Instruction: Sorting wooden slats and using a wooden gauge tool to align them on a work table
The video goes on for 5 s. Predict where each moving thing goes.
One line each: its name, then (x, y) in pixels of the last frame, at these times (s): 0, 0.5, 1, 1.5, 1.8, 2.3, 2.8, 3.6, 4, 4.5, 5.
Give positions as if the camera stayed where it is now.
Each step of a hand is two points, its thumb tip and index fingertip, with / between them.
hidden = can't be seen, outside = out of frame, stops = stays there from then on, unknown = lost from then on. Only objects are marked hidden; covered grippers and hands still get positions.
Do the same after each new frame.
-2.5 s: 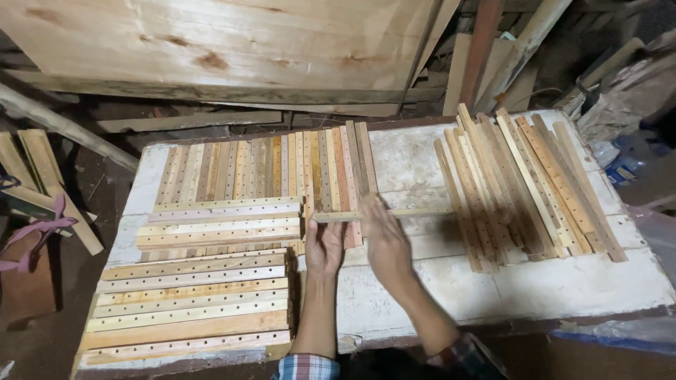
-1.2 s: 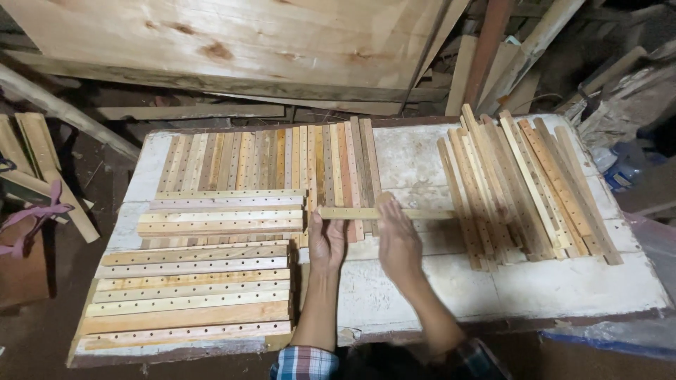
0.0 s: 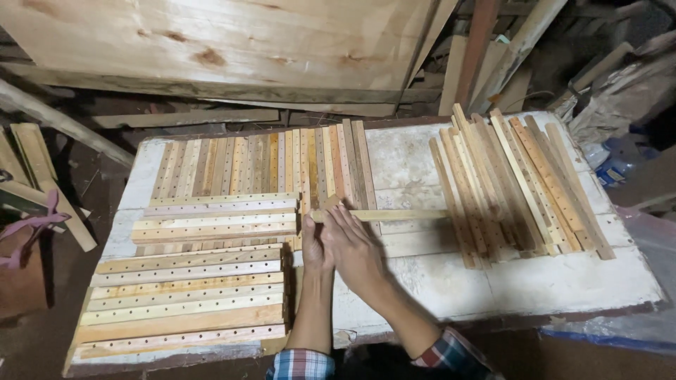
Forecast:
tan sandpaper piece with holes: (332, 205) (370, 206) (432, 211) (404, 208) (379, 206) (439, 208) (325, 207) (362, 204) (353, 205) (432, 208) (424, 208)
right hand: (329, 237)/(324, 215) (364, 225)/(362, 207) (422, 223)/(427, 211) (391, 223)/(387, 207) (375, 222)/(369, 207) (434, 221)/(438, 211) (327, 236)/(319, 218) (360, 225)/(355, 203) (345, 225)/(342, 206) (425, 222)/(428, 206) (420, 220)/(421, 204)

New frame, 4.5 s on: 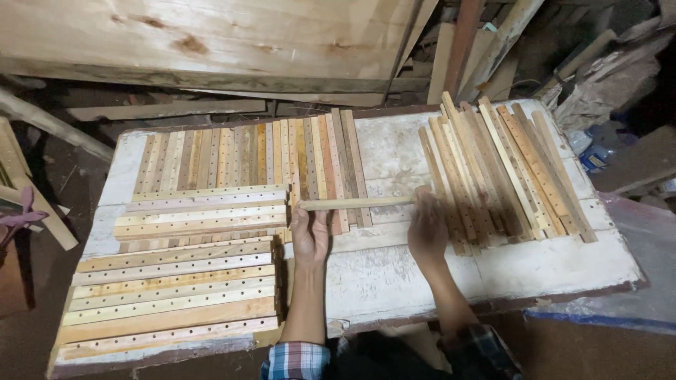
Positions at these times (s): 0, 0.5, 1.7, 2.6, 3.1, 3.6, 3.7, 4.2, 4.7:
tan sandpaper piece with holes: (424, 195) (415, 195) (431, 202) (279, 203) (267, 203) (370, 225) (377, 231) (379, 229) (371, 188)
pale yellowish drilled slat: (365, 203) (364, 203) (359, 196) (216, 198) (217, 196) (200, 196) stops
pinkish-brown drilled slat: (357, 166) (357, 166) (357, 166) (357, 166) (357, 166) (357, 166) (357, 166) (359, 173) (316, 152)
left hand: (301, 208)/(303, 202) (301, 209)/(304, 203) (274, 203)/(263, 201) (129, 198)/(121, 203) (141, 203)/(118, 210) (306, 149)/(311, 138) (329, 142)/(336, 128) (358, 120)/(351, 107) (265, 84)/(249, 72)
right hand: (416, 209)/(419, 193) (412, 207)/(413, 191) (442, 207)/(439, 206) (277, 189)/(271, 184) (267, 196)/(258, 190) (387, 225)/(378, 216) (392, 233)/(384, 223) (396, 228)/(387, 216) (391, 198)/(377, 195)

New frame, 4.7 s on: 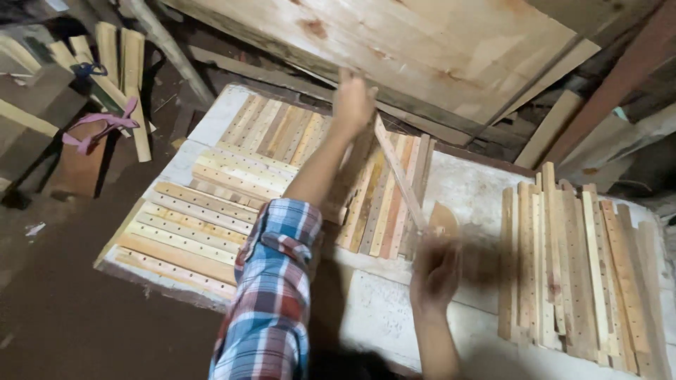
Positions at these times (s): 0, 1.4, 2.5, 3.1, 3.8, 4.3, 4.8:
tan sandpaper piece with holes: (440, 230) (360, 203) (423, 275) (399, 217) (361, 189) stops
pinkish-brown drilled slat: (398, 172) (285, 181) (280, 171) (280, 171) hidden hidden hidden
grey-brown drilled slat: (418, 195) (418, 195) (417, 203) (334, 165) (280, 179) stops
left hand: (376, 90)/(366, 73) (228, 149)/(207, 140) (433, 153)/(438, 137) (275, 93)/(272, 99) (221, 136)/(214, 137) (229, 147)/(216, 142) (235, 145)/(216, 142)
right hand: (458, 248)/(444, 239) (375, 190)/(368, 182) (446, 282)/(434, 264) (417, 217)/(406, 194) (379, 175)/(371, 170) (371, 176)/(366, 172) (370, 178)/(365, 173)

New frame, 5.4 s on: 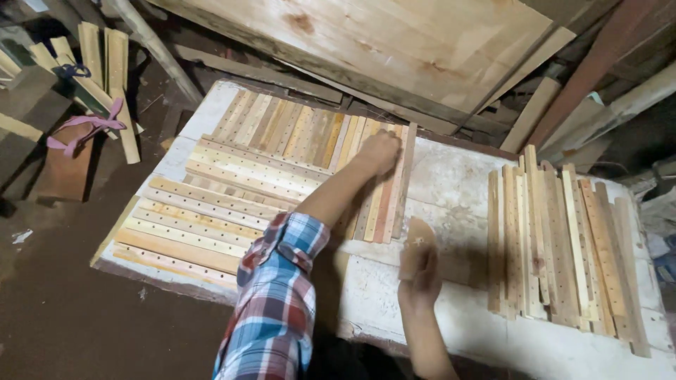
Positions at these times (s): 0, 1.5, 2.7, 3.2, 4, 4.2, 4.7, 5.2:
tan sandpaper piece with holes: (416, 248) (424, 234) (359, 213) (361, 211) (401, 262) (402, 257) (424, 249) (371, 193)
brown drilled slat: (405, 179) (373, 165) (262, 188) (268, 189) (261, 185) stops
light pink drilled slat: (396, 184) (396, 184) (396, 184) (396, 184) (396, 184) (396, 187) (410, 181) (282, 154)
left hand: (394, 159)/(392, 155) (339, 97)/(329, 90) (201, 166)/(188, 157) (203, 166)/(190, 157) (373, 144)/(375, 147) (410, 144)/(409, 123) (417, 119)/(414, 100) (206, 95)/(207, 107)
right hand: (436, 257)/(431, 246) (444, 241)/(437, 223) (380, 206)/(369, 191) (381, 204)/(371, 190) (423, 260)/(414, 248) (423, 258)/(412, 246) (443, 257)/(435, 242) (391, 186)/(378, 176)

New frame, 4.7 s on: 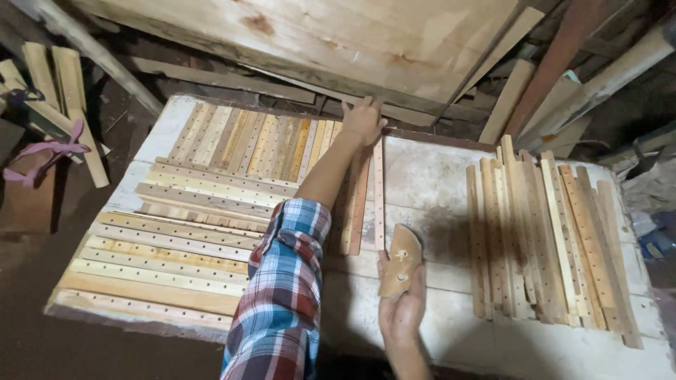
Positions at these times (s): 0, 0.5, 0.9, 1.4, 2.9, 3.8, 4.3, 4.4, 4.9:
tan sandpaper piece with holes: (401, 260) (340, 206) (331, 204) (328, 204) (394, 264) (329, 207) (328, 204) (328, 206) (359, 231)
light pink drilled slat: (379, 191) (233, 178) (218, 204) (214, 203) (208, 202) stops
salmon-orange drilled slat: (360, 196) (360, 196) (360, 196) (360, 196) (368, 188) (223, 191) (220, 194) (221, 196) (208, 193)
left hand: (386, 120)/(382, 99) (154, 115)/(158, 128) (123, 141)/(151, 165) (122, 152)/(149, 177) (367, 113)/(357, 105) (158, 156)/(156, 161) (160, 167)/(149, 176) (163, 172)/(152, 177) (214, 147)/(202, 137)
right hand: (421, 268)/(413, 251) (360, 197)/(347, 187) (350, 193)/(340, 185) (343, 190)/(335, 185) (416, 272)/(407, 251) (347, 197)/(336, 186) (345, 193)/(335, 183) (344, 193)/(335, 185) (356, 229)/(370, 214)

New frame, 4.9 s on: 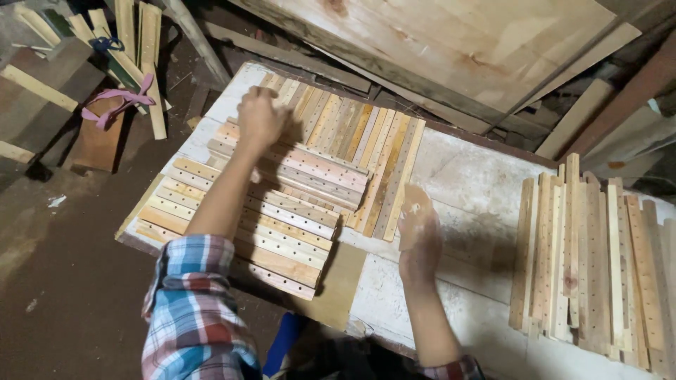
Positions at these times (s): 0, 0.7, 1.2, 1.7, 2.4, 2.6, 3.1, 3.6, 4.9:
tan sandpaper piece with holes: (414, 214) (418, 246) (420, 246) (431, 210) (385, 174) (382, 171) (408, 203) (388, 249) (372, 206)
cream drilled slat: (406, 178) (416, 175) (418, 172) (382, 128) (305, 148) (304, 149) (288, 146) stops
grey drilled slat: (396, 176) (396, 176) (396, 176) (396, 176) (396, 176) (396, 176) (396, 176) (391, 179) (285, 171)
left hand: (285, 111)/(275, 100) (417, 124)/(422, 120) (423, 122)/(418, 114) (358, 71)/(339, 62) (243, 121)/(228, 123) (240, 121)/(226, 125) (296, 105)/(282, 90) (404, 132)/(417, 118) (217, 136)/(209, 133)
right hand: (413, 211)/(427, 201) (440, 252)/(429, 236) (443, 250)/(432, 236) (442, 206)/(442, 200) (405, 163)/(396, 156) (401, 160)/(393, 154) (426, 196)/(421, 190) (411, 248)/(394, 237) (395, 201)/(384, 188)

